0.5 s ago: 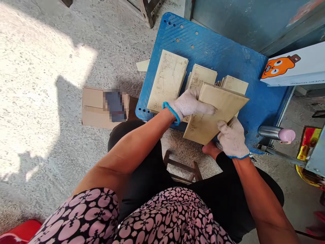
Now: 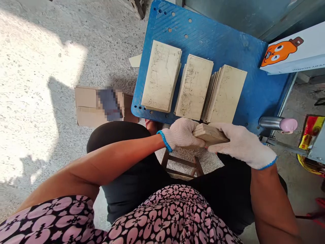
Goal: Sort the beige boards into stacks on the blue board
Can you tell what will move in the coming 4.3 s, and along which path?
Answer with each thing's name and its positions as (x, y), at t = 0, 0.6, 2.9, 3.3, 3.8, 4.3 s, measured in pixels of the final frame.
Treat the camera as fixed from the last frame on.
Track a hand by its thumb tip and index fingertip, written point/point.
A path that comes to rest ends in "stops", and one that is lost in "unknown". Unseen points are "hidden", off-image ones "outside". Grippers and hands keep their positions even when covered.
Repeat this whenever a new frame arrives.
bunch of beige boards: (209, 134) (184, 141) (188, 132) stops
left hand: (203, 144)/(199, 138) (169, 148)/(177, 137) (182, 99)/(181, 92) (188, 95)/(185, 88) (192, 92)/(185, 87) (194, 98)/(186, 89)
right hand: (207, 147)/(206, 130) (185, 148)/(190, 143) (204, 109)/(204, 107) (204, 90)/(206, 97) (200, 88)/(202, 92) (201, 90)/(203, 94)

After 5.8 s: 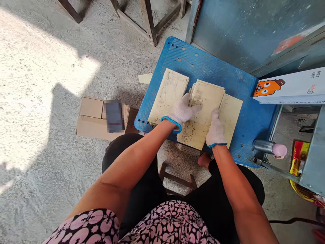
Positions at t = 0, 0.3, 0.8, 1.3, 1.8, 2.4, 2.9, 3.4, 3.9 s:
bunch of beige boards: (202, 115) (206, 124) (208, 143) (206, 173) (187, 158) (184, 156) (185, 154) (189, 154) (189, 154)
left hand: (200, 109)/(196, 103) (210, 108)/(207, 107) (211, 140)/(209, 135) (199, 182)/(197, 175) (172, 158)/(176, 153) (178, 148)/(181, 147) (181, 145)/(183, 143) (187, 129)/(187, 118) (192, 120)/(186, 114)

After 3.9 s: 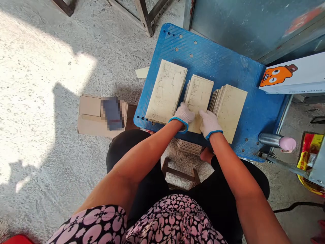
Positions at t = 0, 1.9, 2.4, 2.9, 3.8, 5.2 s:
bunch of beige boards: (198, 103) (221, 99) (223, 111) (215, 137) (191, 175) (181, 155)
left hand: (192, 114)/(186, 108) (212, 104)/(206, 106) (212, 128)/(200, 120) (226, 138)/(224, 125) (177, 177)/(186, 169) (183, 143)/(187, 138)
right hand: (200, 110)/(199, 112) (243, 102)/(221, 99) (254, 97)/(233, 93) unknown

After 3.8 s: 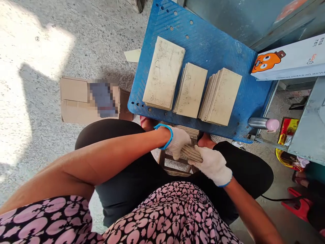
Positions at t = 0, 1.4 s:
bunch of beige boards: (191, 154) (180, 139)
left hand: (178, 158)/(186, 151) (182, 127)/(185, 122)
right hand: (190, 160)/(193, 150) (185, 146)/(187, 143)

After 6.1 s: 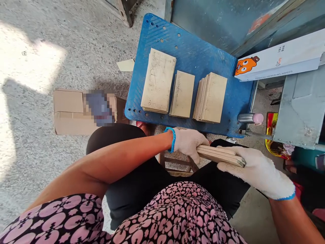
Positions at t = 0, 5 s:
bunch of beige boards: (182, 94) (214, 101)
left hand: (198, 164)/(206, 157) (207, 117)/(203, 108)
right hand: (219, 166)/(219, 149) (227, 109)/(246, 83)

